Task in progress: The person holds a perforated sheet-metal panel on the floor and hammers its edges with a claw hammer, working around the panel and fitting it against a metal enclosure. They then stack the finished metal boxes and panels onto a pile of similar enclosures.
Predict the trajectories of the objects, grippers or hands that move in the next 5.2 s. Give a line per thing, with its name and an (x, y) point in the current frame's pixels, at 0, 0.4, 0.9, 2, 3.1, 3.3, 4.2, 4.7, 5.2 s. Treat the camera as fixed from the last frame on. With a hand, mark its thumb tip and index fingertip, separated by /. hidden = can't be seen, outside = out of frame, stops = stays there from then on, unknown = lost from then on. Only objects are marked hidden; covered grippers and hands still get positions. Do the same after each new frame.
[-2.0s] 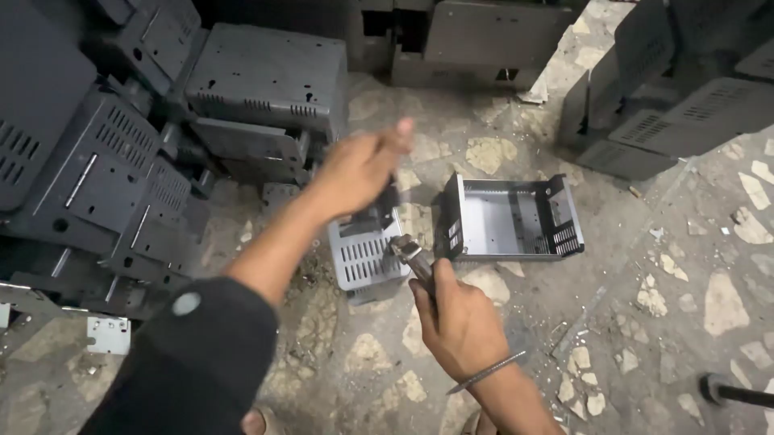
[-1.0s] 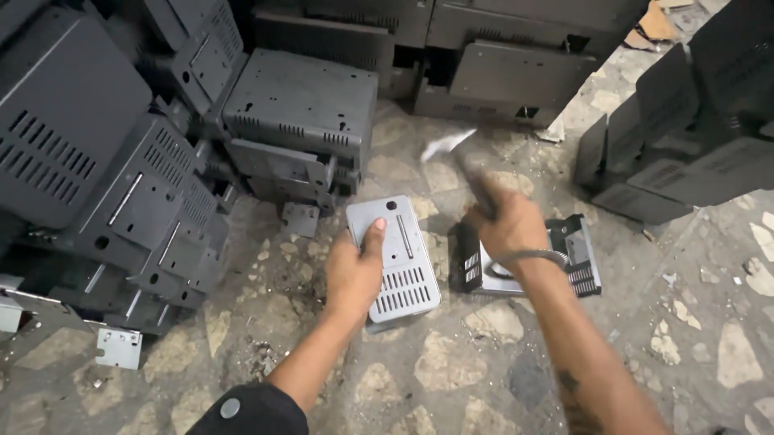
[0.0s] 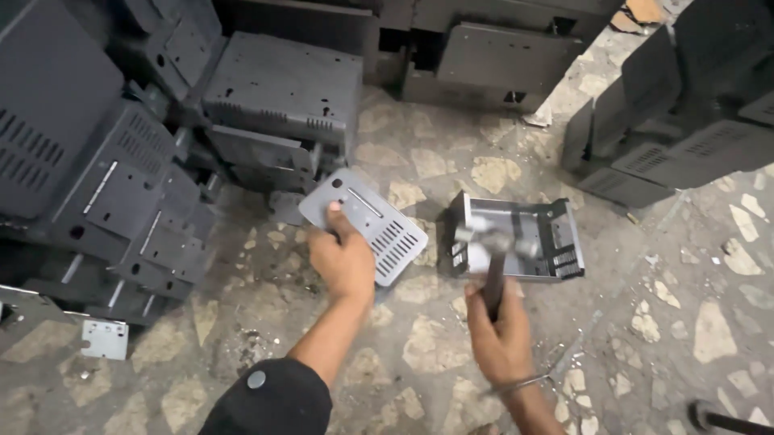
steel hammer with dark handle: (495, 275) (483, 267) (499, 263) (529, 212) (493, 287) (531, 277) (518, 282) (532, 278) (471, 290)
gray vented metal enclosure with closed flap: (364, 228) (366, 232) (363, 232) (356, 230) (374, 225) (421, 287) (374, 249) (372, 249) (365, 250)
left hand: (336, 207)/(336, 218) (332, 206)/(335, 225) (335, 205)/(339, 226) (328, 206)/(331, 226) (419, 265)/(405, 263) (395, 213)/(411, 235) (374, 239)/(367, 225) (372, 238)/(363, 223) (368, 235)/(357, 220)
right hand: (471, 290)/(476, 290) (467, 280)/(471, 289) (475, 266)/(477, 281) (498, 218)/(503, 228) (470, 289)/(477, 300) (509, 275)/(509, 289) (498, 286)/(502, 300) (497, 275)/(499, 286) (471, 295)/(478, 302)

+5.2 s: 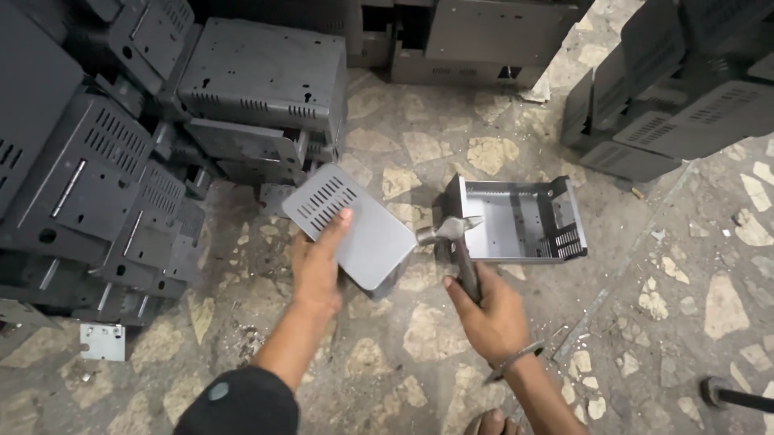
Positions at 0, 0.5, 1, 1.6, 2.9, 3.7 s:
steel hammer with dark handle: (464, 266) (481, 284) (456, 263) (521, 200) (541, 167) (484, 192)
gray vented metal enclosure with closed flap: (351, 230) (351, 223) (346, 224) (347, 220) (390, 249) (389, 249)
left hand: (351, 214)/(342, 200) (345, 214)/(336, 200) (338, 211)/(327, 201) (342, 213)/(338, 201) (386, 221)/(385, 215) (386, 221)/(382, 213)
right hand: (464, 271)/(472, 278) (449, 278)/(452, 296) (447, 266)/(457, 279) (490, 201)/(496, 218) (509, 173)/(513, 187) (463, 197)/(474, 206)

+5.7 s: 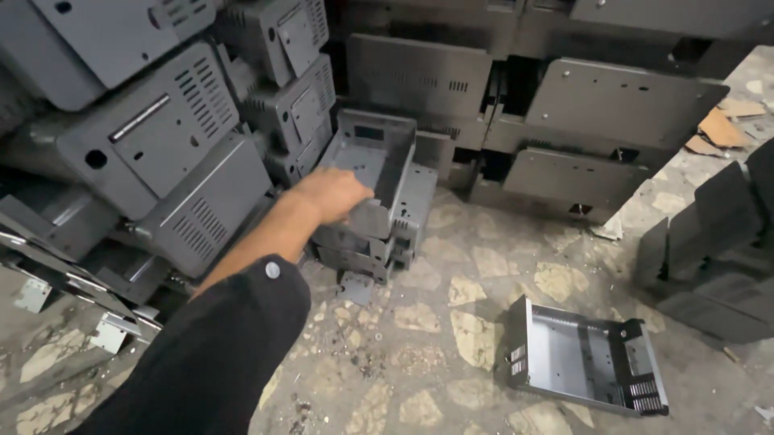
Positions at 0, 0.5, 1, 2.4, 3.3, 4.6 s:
steel hammer with dark handle: hidden hidden hidden (664, 388) (602, 362) (627, 379)
gray vented metal enclosure with closed flap: (366, 169) (362, 191) stops
gray vented metal enclosure with hinged flap: (583, 356) (583, 356) (580, 371) (491, 391) stops
left hand: (345, 217)/(364, 204) (397, 247)/(415, 197) (514, 389)/(522, 383) (477, 369)/(472, 383) (480, 369)/(468, 385) (483, 368)/(470, 379)

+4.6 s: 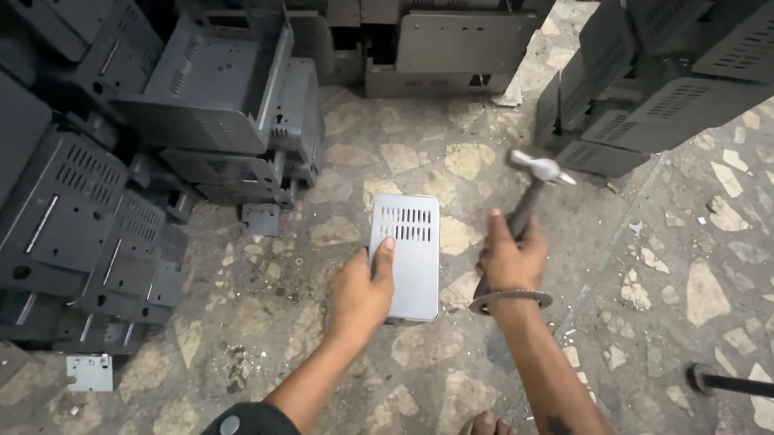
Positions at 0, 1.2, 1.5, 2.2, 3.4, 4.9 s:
steel hammer with dark handle: (521, 215) (487, 314) (518, 307) (492, 308) (518, 314) (463, 297)
gray vented metal enclosure with hinged flap: (404, 257) (388, 238) (394, 238) (394, 235) (396, 230) (383, 221)
left hand: (388, 242)/(382, 259) (375, 240)/(382, 259) (375, 241)/(380, 255) (374, 237)/(381, 251) (376, 231)/(378, 247) (402, 290)/(395, 271)
right hand: (483, 216)/(489, 230) (485, 315)/(492, 327) (499, 303)/(501, 313) (465, 310)/(474, 323) (485, 307)/(486, 325) (450, 293)/(455, 309)

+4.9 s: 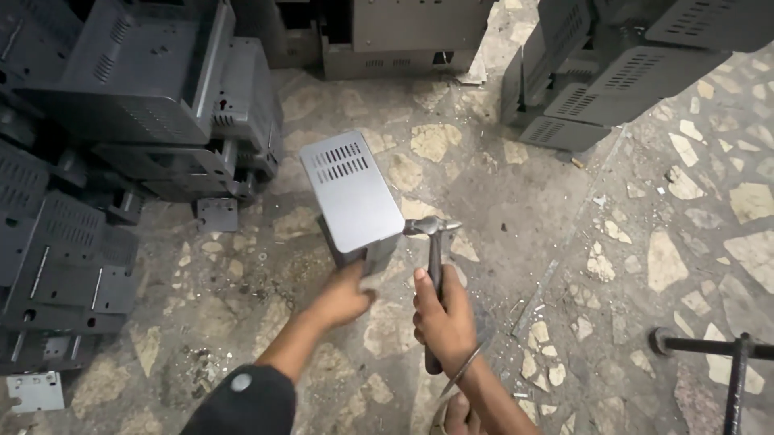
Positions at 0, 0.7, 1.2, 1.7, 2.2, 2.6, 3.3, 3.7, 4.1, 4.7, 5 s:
steel hammer with dark handle: (434, 275) (364, 191) (328, 164) (345, 162) (444, 170) (443, 168) (448, 168) (420, 199) (430, 182) (429, 200) (437, 187)
gray vented metal enclosure with hinged flap: (353, 203) (378, 229) (349, 208) (354, 254) (368, 285) stops
left hand: (375, 272)/(368, 254) (314, 146)/(338, 160) (285, 165)/(343, 173) (328, 210)/(345, 203) (331, 236)/(341, 237) (330, 235)/(337, 243) (331, 237)/(336, 259) stops
right hand: (421, 272)/(427, 287) (357, 210)/(373, 199) (320, 186)/(345, 180) (341, 178)/(358, 172) (421, 175)/(431, 170) (427, 165)/(443, 175) (433, 178)/(435, 172) (420, 203)/(419, 194) (428, 198)/(424, 190) (428, 222)/(421, 212) (420, 200)/(424, 197)

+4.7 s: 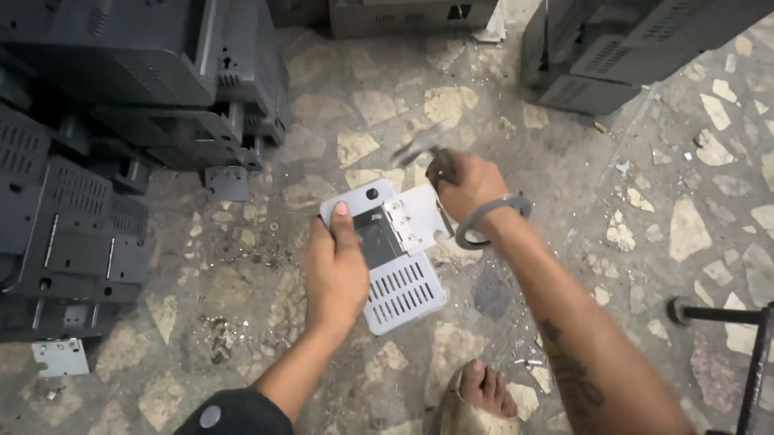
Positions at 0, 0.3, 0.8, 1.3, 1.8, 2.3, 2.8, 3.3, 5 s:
steel hammer with dark handle: (445, 167) (455, 153) (415, 151) (460, 112) (502, 222) (506, 236) (526, 189) (487, 236) hidden
gray vented metal enclosure with hinged flap: (383, 256) (385, 258) (383, 260) (386, 256) (357, 220) (348, 207) (354, 204) (353, 201) (357, 187)
left hand: (341, 210)/(350, 230) (342, 209)/(352, 233) (340, 211)/(349, 232) (343, 208)/(348, 230) (315, 187)/(315, 205) (300, 186)/(303, 203) (302, 185)/(308, 205) (301, 184)/(309, 200) (339, 172)/(343, 197)
right hand: (443, 190)/(437, 180) (437, 167)/(440, 164) (431, 146)/(421, 138) (444, 145)/(433, 139) (478, 203)/(478, 205) (475, 227)/(474, 226) (497, 187)/(491, 181) (481, 221)/(482, 220) unknown

